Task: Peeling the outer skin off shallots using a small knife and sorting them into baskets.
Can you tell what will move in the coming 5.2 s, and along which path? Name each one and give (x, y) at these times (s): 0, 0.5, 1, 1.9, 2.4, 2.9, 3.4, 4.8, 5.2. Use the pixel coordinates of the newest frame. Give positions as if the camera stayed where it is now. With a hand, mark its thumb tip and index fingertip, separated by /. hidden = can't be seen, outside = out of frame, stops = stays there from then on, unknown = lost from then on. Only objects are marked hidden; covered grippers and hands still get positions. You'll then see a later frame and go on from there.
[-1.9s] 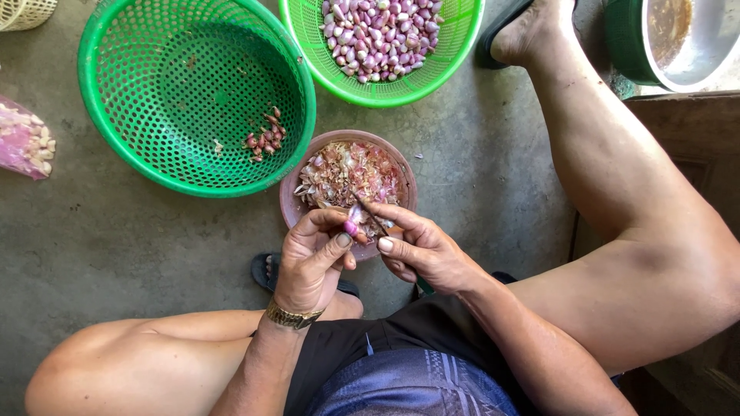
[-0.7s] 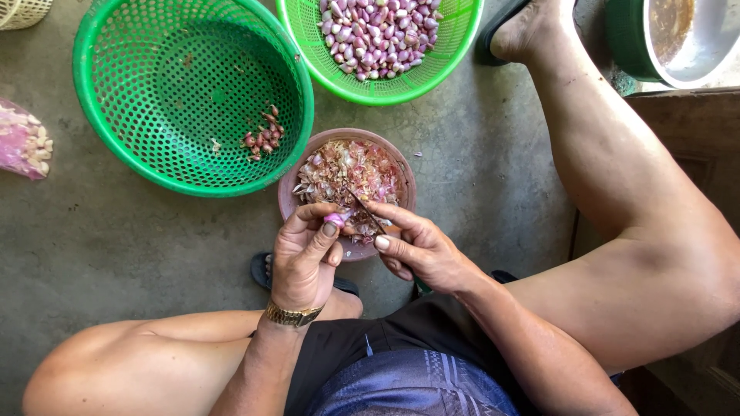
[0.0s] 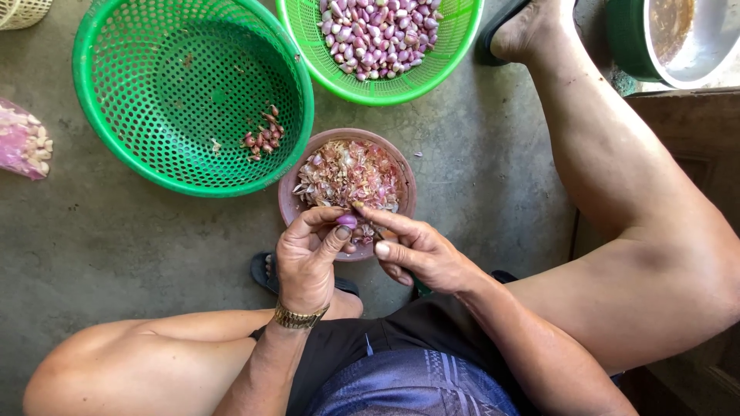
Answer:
small green-handled knife: (385, 240) (390, 224) (386, 231) (384, 219) (399, 218) (386, 225) (374, 236) (381, 235) (376, 248)
small purple shallot: hidden hidden hidden hidden hidden (258, 132) (335, 213) (340, 219) (340, 222)
left hand: (347, 229)/(339, 216) (332, 225)/(331, 216) (348, 223)/(331, 194) (348, 188)/(346, 182) (272, 149)/(277, 141) (264, 138)/(264, 125) (337, 217)/(330, 197) (328, 219)/(336, 202) (332, 224)/(332, 215)
right hand: (381, 248)/(360, 208) (386, 231)/(372, 189) (384, 238)/(367, 192) (381, 222)/(368, 188) (371, 232)/(370, 224) (374, 232)/(373, 190) (378, 242)/(354, 197) (383, 245)/(365, 211) (376, 262)/(355, 218)

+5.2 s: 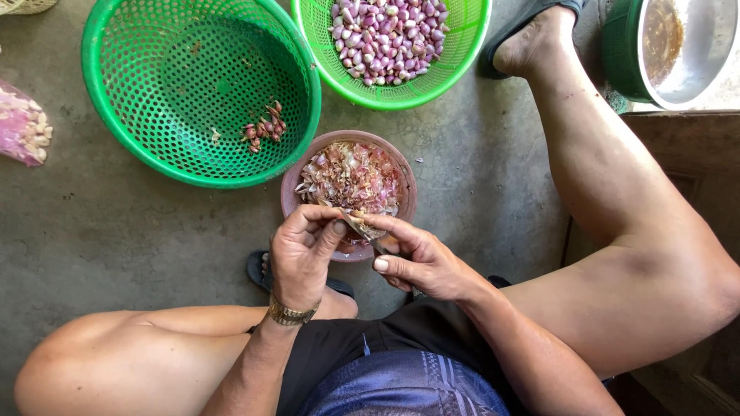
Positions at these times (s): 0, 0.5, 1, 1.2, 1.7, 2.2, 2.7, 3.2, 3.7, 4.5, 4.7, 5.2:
small green-handled knife: (380, 248) (381, 246) (387, 235) (387, 241) (385, 246) (383, 243) (398, 220) (383, 211) (394, 226) (382, 232) (383, 246) (378, 251)
small purple shallot: (346, 222) (351, 231) (353, 225) (352, 223) (354, 224) (349, 226) (350, 219) (355, 107) hidden hidden hidden hidden
small purple shallot: hidden hidden hidden hidden hidden hidden hidden hidden hidden (322, 167) (346, 210) (346, 221)
left hand: (338, 224)/(338, 215) (357, 231)/(346, 224) (350, 228)/(350, 220) (354, 228)/(345, 214) (354, 232)/(346, 210) (361, 233)/(351, 210) (349, 228)/(343, 217) (306, 94)/(322, 88) (278, 138)/(280, 130) (311, 164)/(307, 152) (351, 213)/(346, 197) (351, 234)/(343, 218)
right hand: (380, 263)/(360, 218) (382, 260)/(364, 223) (389, 245)/(375, 214) (387, 247)/(373, 219) (388, 257)/(363, 216) (386, 250)/(367, 213) (396, 224)/(384, 190) (386, 214)/(371, 193) (372, 235)/(381, 197) (383, 237)/(362, 197) (385, 255)/(364, 198) (379, 267)/(356, 218)

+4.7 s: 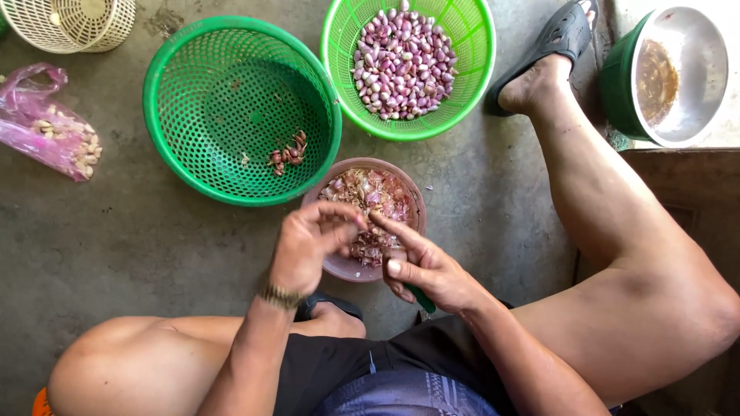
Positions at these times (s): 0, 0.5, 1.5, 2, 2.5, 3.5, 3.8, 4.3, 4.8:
small green-handled knife: (390, 258) (385, 263) (398, 242) (387, 258) (389, 256) (393, 252) stops
left hand: (361, 228)/(357, 214) (361, 247)/(353, 234) (346, 234)/(344, 227) (365, 242)/(350, 234) (368, 242)/(355, 236) (361, 241)/(359, 227) (362, 240)/(358, 226) (364, 243)/(355, 227) (364, 236)/(359, 220)
right hand: (391, 265)/(374, 215) (385, 277)/(366, 232) (396, 249)/(383, 216) (390, 270)/(369, 229) (391, 270)/(370, 230) (401, 258)/(375, 225) stops

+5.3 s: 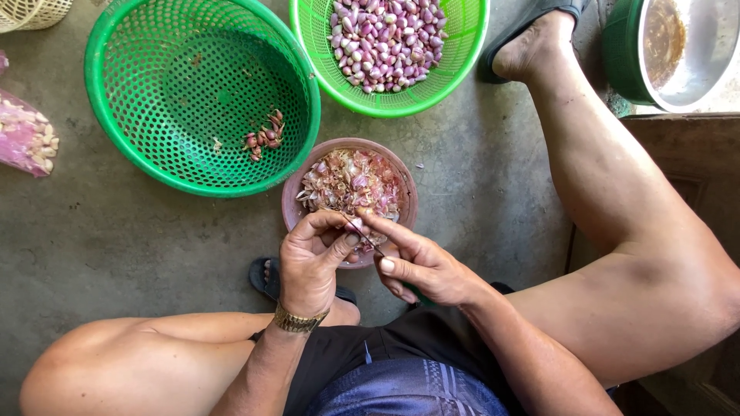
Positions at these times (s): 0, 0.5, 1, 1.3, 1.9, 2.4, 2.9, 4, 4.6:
small green-handled knife: (382, 254) (386, 242) (394, 246) (401, 222) (393, 239) (384, 239) (375, 261) (380, 255) (386, 255)
small purple shallot: (354, 226) (348, 226) (359, 171) hidden hidden hidden hidden hidden hidden
small purple shallot: hidden hidden hidden hidden hidden (342, 194) (344, 229) (350, 239) (344, 221)
left hand: (355, 235)/(346, 223) (344, 228)/(338, 219) (352, 171)/(350, 157) (244, 79)/(242, 74) (283, 149)/(283, 144) (338, 197)/(336, 184) (346, 237)/(343, 222) (355, 244)/(346, 238) (339, 227)/(334, 218)
right hand: (384, 263)/(360, 214) (389, 249)/(369, 213) (388, 227)/(376, 196) (382, 226)/(372, 210) (375, 250)/(379, 201) (389, 242)/(368, 205) (380, 272)/(357, 224) (383, 266)/(359, 227) (389, 265)/(367, 213)

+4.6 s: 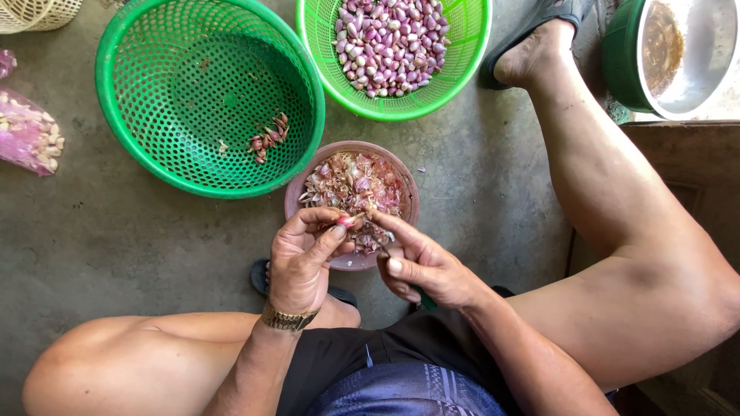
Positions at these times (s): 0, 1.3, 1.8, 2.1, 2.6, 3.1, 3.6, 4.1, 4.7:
small green-handled knife: (387, 254) (383, 251) (388, 246) (390, 246) (383, 255) (388, 245) (392, 240) (406, 226) (388, 238)
small purple shallot: (346, 221) (362, 239) (366, 235) (354, 228) (355, 227) (355, 228) (347, 225) (363, 117) hidden
left hand: (341, 226)/(336, 217) (366, 244)/(355, 237) (368, 245)/(364, 237) (348, 232)/(347, 221) (356, 235)/(349, 220) (351, 233)/(346, 217) (345, 231)/(338, 219) (315, 112)/(310, 100) (279, 133)/(276, 131)
right hand: (391, 264)/(369, 213) (389, 263)/(367, 233) (391, 251)/(371, 218) (394, 259)/(373, 213) (390, 273)/(366, 224) (392, 258)/(372, 219) (391, 243)/(380, 204) (393, 217)/(380, 231) (373, 246)/(385, 194)

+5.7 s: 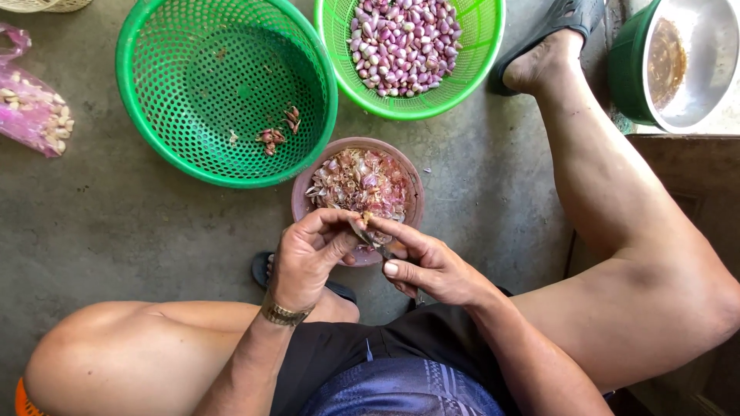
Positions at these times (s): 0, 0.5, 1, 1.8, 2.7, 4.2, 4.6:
small green-handled knife: (385, 253) (387, 249) (400, 236) (390, 246) (398, 245) (424, 225) (411, 233)
small purple shallot: (358, 225) (362, 234) (353, 220) (377, 238) (369, 223) hidden hidden
left hand: (357, 233)/(357, 217) (370, 239)/(358, 231) (342, 219)/(354, 203) (377, 239)/(370, 236) (364, 230)/(361, 213) (263, 124)/(265, 122) (274, 143)/(275, 137)
right hand: (391, 267)/(370, 219) (393, 267)/(371, 223) (401, 244)/(385, 208) (393, 257)/(376, 224) (398, 256)/(378, 210) (394, 230)/(391, 221) (383, 226)/(382, 235)

